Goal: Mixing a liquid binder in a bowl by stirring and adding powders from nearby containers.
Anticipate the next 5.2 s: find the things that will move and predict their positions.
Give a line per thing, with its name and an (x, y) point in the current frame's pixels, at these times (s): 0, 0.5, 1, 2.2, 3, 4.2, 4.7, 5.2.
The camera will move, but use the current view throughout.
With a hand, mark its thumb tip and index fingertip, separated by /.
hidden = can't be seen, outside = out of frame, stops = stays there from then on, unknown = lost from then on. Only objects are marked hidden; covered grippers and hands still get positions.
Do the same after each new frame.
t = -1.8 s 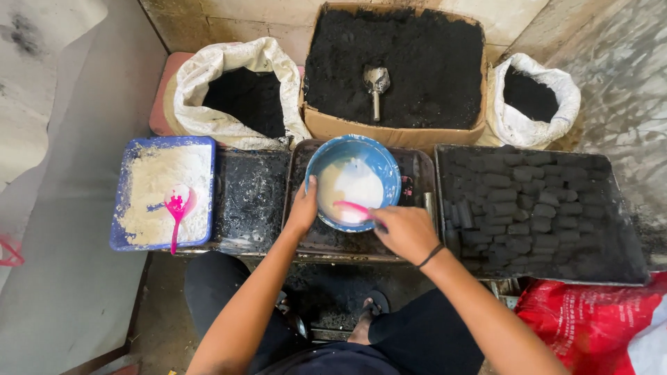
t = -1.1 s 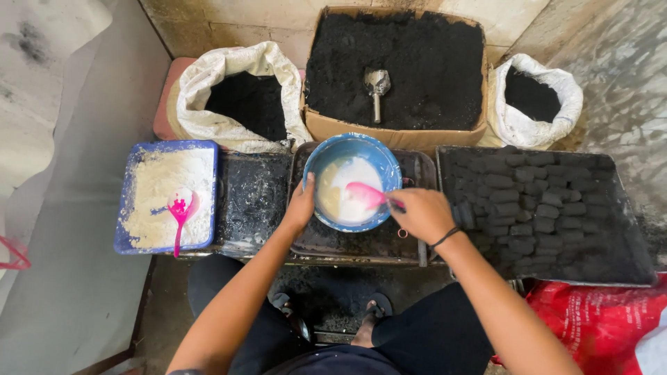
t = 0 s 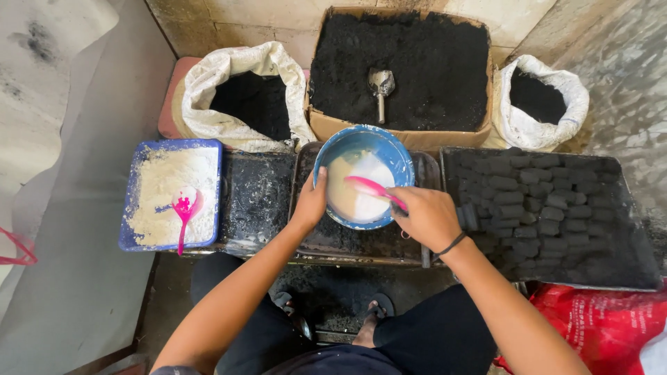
blue plastic bowl: (364, 177) (363, 178) (359, 177) (366, 184) (358, 191) (360, 190) (358, 184) (365, 191)
pink plastic spoon: (379, 191) (379, 190) (371, 203) (368, 202) (393, 200) (396, 184) (384, 201) (380, 213)
left hand: (329, 161)/(324, 160) (327, 165)/(324, 162) (325, 166)/(323, 164) (334, 174)/(330, 171) (327, 170)/(325, 172) (328, 175)/(325, 174) (328, 167)/(325, 168) (333, 169)/(330, 169)
right hand: (396, 211)/(387, 196) (392, 209)/(390, 200) (384, 218)/(382, 212) (376, 210)/(376, 206) (407, 213)/(406, 207) (407, 199)/(408, 192) (397, 213)/(395, 207) (393, 220)/(392, 216)

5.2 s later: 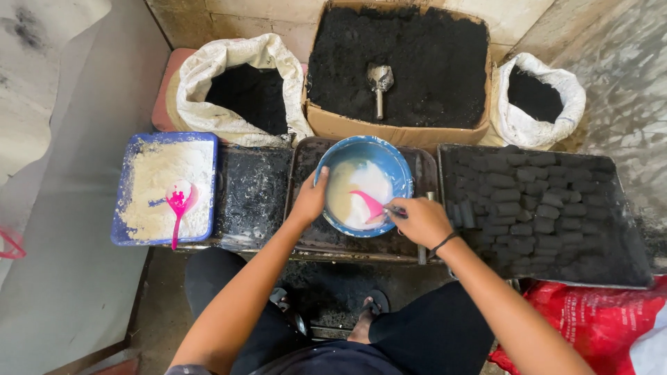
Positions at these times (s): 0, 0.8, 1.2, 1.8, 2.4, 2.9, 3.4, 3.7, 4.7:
pink plastic spoon: (378, 209) (380, 193) (389, 196) (372, 193) (361, 191) (388, 186) (374, 213) (365, 206) (360, 213)
left hand: (332, 164)/(329, 164) (331, 169)/(326, 167) (325, 162)/(322, 162) (335, 175)/(329, 170) (330, 173)/(328, 170) (324, 166)/(321, 165) (323, 171)/(321, 170) stops
right hand: (391, 217)/(390, 213) (393, 213)/(387, 200) (405, 207)/(404, 204) (378, 203)/(376, 196) (372, 206)/(367, 199) (400, 200)/(398, 195) (382, 221)/(382, 217) (371, 212)/(369, 209) (376, 237)/(366, 216)

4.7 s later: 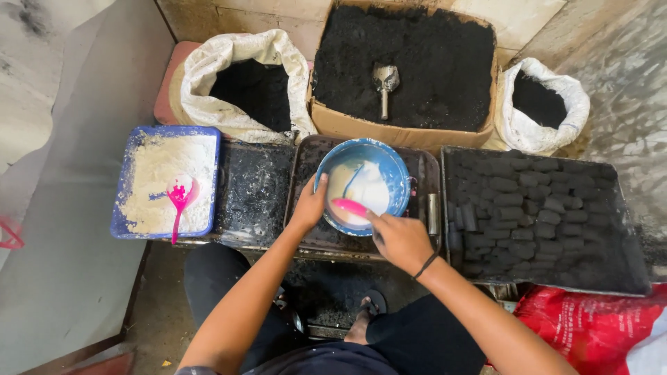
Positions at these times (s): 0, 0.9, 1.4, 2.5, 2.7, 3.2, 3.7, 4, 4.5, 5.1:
pink plastic spoon: (362, 211) (383, 185) (394, 182) (373, 195) (376, 193) (396, 198) (379, 213) (374, 198) (382, 172) (390, 170)
right hand: (378, 236)/(368, 215) (392, 213)/(386, 192) (411, 201)/(405, 191) (386, 204)/(383, 201) (388, 206)/(382, 198) (416, 200)/(409, 198) (384, 216)/(381, 215) (385, 205)/(384, 204) (394, 194)/(392, 185) (406, 198)/(402, 186)

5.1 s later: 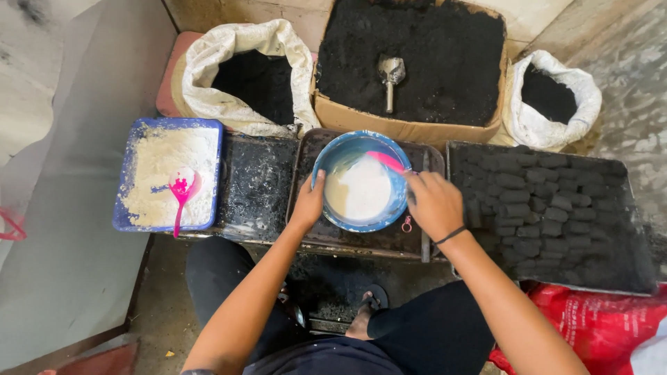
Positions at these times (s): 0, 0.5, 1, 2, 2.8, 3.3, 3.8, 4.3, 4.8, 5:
blue plastic bowl: (362, 181) (362, 184) (371, 194) (363, 194) (363, 187) (356, 186) (362, 193) (365, 186) (362, 183) (360, 182)
pink plastic spoon: (394, 166) (399, 176) (391, 213) (395, 176) (378, 214) (360, 206) (397, 187) (379, 214) (371, 200) (382, 181)
left hand: (328, 168)/(327, 166) (332, 164)/(330, 160) (338, 167)/(337, 164) (333, 176)/(329, 173) (328, 174)/(324, 168) (324, 182)/(317, 177) (331, 176)/(326, 174) (330, 175)/(325, 169) (327, 179)/(320, 171) (324, 175)/(318, 170)
right hand: (410, 194)/(406, 182) (418, 192)/(416, 184) (400, 216)/(399, 215) (409, 193)/(404, 180) (386, 220)/(382, 217) (378, 210)/(371, 211) (414, 193)/(410, 189) (388, 221)/(385, 217) (383, 205)/(379, 203) (390, 198)/(388, 189)

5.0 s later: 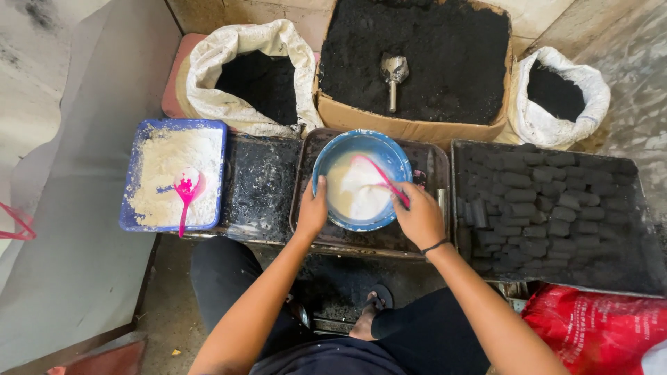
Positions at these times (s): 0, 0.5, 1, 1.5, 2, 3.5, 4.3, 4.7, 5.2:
blue plastic bowl: (363, 180) (367, 188) (356, 193) (355, 196) (354, 198) (351, 206) (355, 211) stops
pink plastic spoon: (385, 179) (370, 182) (371, 215) (361, 221) (360, 223) (381, 198) (387, 229) (376, 229) (371, 230)
left hand: (326, 173)/(321, 169) (333, 172)/(332, 170) (331, 167)/(329, 170) (319, 171)/(319, 178) (323, 172)/(325, 180) (323, 175)/(323, 183) stops
right hand: (393, 196)/(391, 187) (381, 198)/(376, 191) (390, 226)/(381, 219) (383, 235)/(372, 224) (380, 229)/(370, 222) (407, 208)/(398, 202) (409, 219)/(400, 223) (399, 226)/(391, 225) (391, 228)/(386, 227)

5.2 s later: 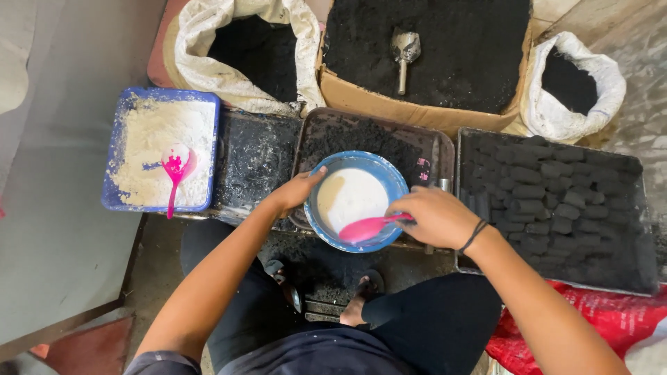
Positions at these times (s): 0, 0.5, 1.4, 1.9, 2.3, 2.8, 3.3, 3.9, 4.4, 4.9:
blue plastic bowl: (356, 201) (359, 200) (357, 201) (359, 193) (363, 184) (367, 177) (364, 176) (364, 173) stops
pink plastic spoon: (376, 224) (373, 197) (383, 223) (380, 172) (362, 210) (358, 176) (391, 154) (386, 158) (395, 159) (402, 163)
left hand: (327, 165)/(324, 173) (336, 164)/(334, 173) (331, 164)/(330, 172) (337, 161)/(333, 164) (336, 159)/(336, 158) (338, 154)/(336, 154) (331, 155)/(333, 153) (333, 153)/(331, 150) stops
right hand: (398, 223)/(393, 221) (392, 205)/(385, 200) (407, 227)/(401, 218) (398, 201)/(389, 184) (388, 231)/(378, 216) (380, 201)/(367, 188) (407, 184)/(399, 167) (399, 194)/(395, 172) (408, 194)/(402, 173) (415, 197)/(409, 177)

